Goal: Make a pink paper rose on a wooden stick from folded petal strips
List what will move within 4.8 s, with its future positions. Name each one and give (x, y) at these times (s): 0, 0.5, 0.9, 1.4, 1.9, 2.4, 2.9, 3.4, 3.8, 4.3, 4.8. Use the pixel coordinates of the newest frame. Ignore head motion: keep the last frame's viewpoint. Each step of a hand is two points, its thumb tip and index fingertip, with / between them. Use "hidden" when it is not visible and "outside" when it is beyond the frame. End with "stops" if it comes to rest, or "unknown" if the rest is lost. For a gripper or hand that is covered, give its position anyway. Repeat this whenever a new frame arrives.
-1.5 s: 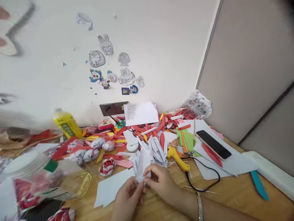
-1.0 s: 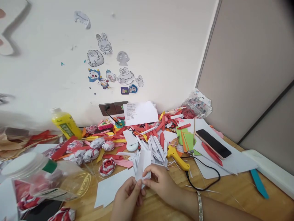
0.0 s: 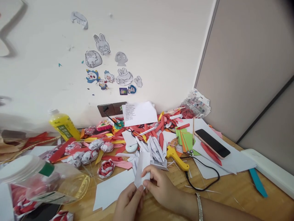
folded white paper strip: (142, 169) (143, 169) (143, 170) (143, 173) (143, 178) (143, 191) (145, 191) (147, 193) stops
left hand: (146, 184)/(143, 199) (144, 181)/(142, 198) (146, 184)/(143, 200) (142, 182)/(144, 203) (143, 183)/(145, 196) (136, 184)/(140, 182) (139, 179)/(141, 196) (143, 180)/(144, 195) (144, 180)/(145, 194) (144, 179)/(145, 191) (145, 181)/(147, 188)
right hand: (145, 183)/(141, 178) (145, 183)/(142, 177) (146, 183)/(142, 178) (145, 185)/(141, 179) (145, 179)/(146, 157) (145, 183)/(138, 174) (145, 180)/(139, 179) (145, 177)/(144, 182) stops

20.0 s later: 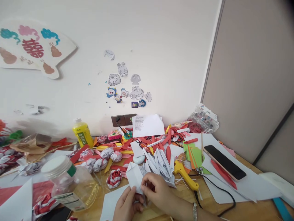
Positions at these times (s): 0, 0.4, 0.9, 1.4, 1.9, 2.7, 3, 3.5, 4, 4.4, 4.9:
folded white paper strip: (135, 178) (135, 179) (134, 183) (132, 186) (132, 187) (133, 184) (133, 184) (130, 186) (141, 185) (150, 190) (151, 191)
left hand: (139, 186)/(142, 194) (141, 189)/(143, 194) (143, 189)/(143, 197) (142, 185)/(144, 201) (143, 186)/(145, 202) (144, 185)/(145, 198) (144, 186)/(144, 201) (143, 185)/(145, 201) (139, 182)/(140, 183) (147, 187)/(148, 188) (145, 187)/(145, 183)
right hand: (143, 188)/(142, 189) (144, 185)/(142, 175) (142, 187)/(142, 181) (143, 184)/(141, 183) (143, 185)/(142, 183) (144, 184)/(141, 178) (144, 185)/(140, 178) (144, 191)/(139, 179) (154, 180)/(144, 175) (161, 185)/(154, 177) (159, 184)/(153, 183)

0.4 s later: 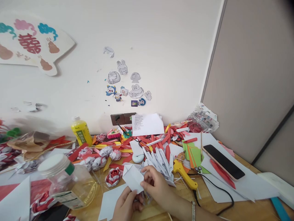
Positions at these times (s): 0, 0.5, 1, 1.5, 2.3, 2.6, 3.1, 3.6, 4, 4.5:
folded white paper strip: (134, 178) (133, 182) (131, 184) (130, 185) (132, 182) (132, 182) (129, 184) (140, 183) (149, 189) (150, 189)
left hand: (140, 187)/(141, 193) (142, 187)/(142, 196) (141, 183)/(142, 199) (142, 185)/(144, 201) (143, 184)/(143, 197) (143, 184)/(142, 199) (142, 184)/(144, 199) (138, 180)/(139, 182) (145, 185)/(147, 187) (144, 186)/(144, 182)
right hand: (143, 184)/(141, 173) (141, 186)/(141, 180) (142, 183)/(140, 182) (142, 184)/(141, 182) (143, 183)/(140, 177) (143, 184)/(139, 177) (143, 190)/(138, 178) (153, 178)/(143, 173) (159, 183)/(153, 176) (158, 183)/(152, 181)

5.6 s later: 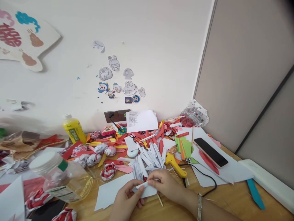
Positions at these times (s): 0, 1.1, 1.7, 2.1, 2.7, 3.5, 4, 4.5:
folded white paper strip: (146, 190) (148, 191) (152, 207) (134, 179) (142, 182) (144, 183) (142, 187) (143, 188)
left hand: (146, 184)/(145, 185) (146, 186)/(143, 194) (152, 204)/(146, 208) (142, 182)/(140, 186) (142, 181)/(140, 187) (139, 180)/(140, 180) (144, 184)/(145, 187) (146, 185)/(146, 188)
right hand: (148, 182)/(146, 186) (151, 181)/(150, 180) (148, 185)/(145, 177) (144, 187)/(143, 176) (146, 184)/(146, 179) (149, 177)/(146, 178) (147, 182)/(145, 182) (148, 184)/(146, 185)

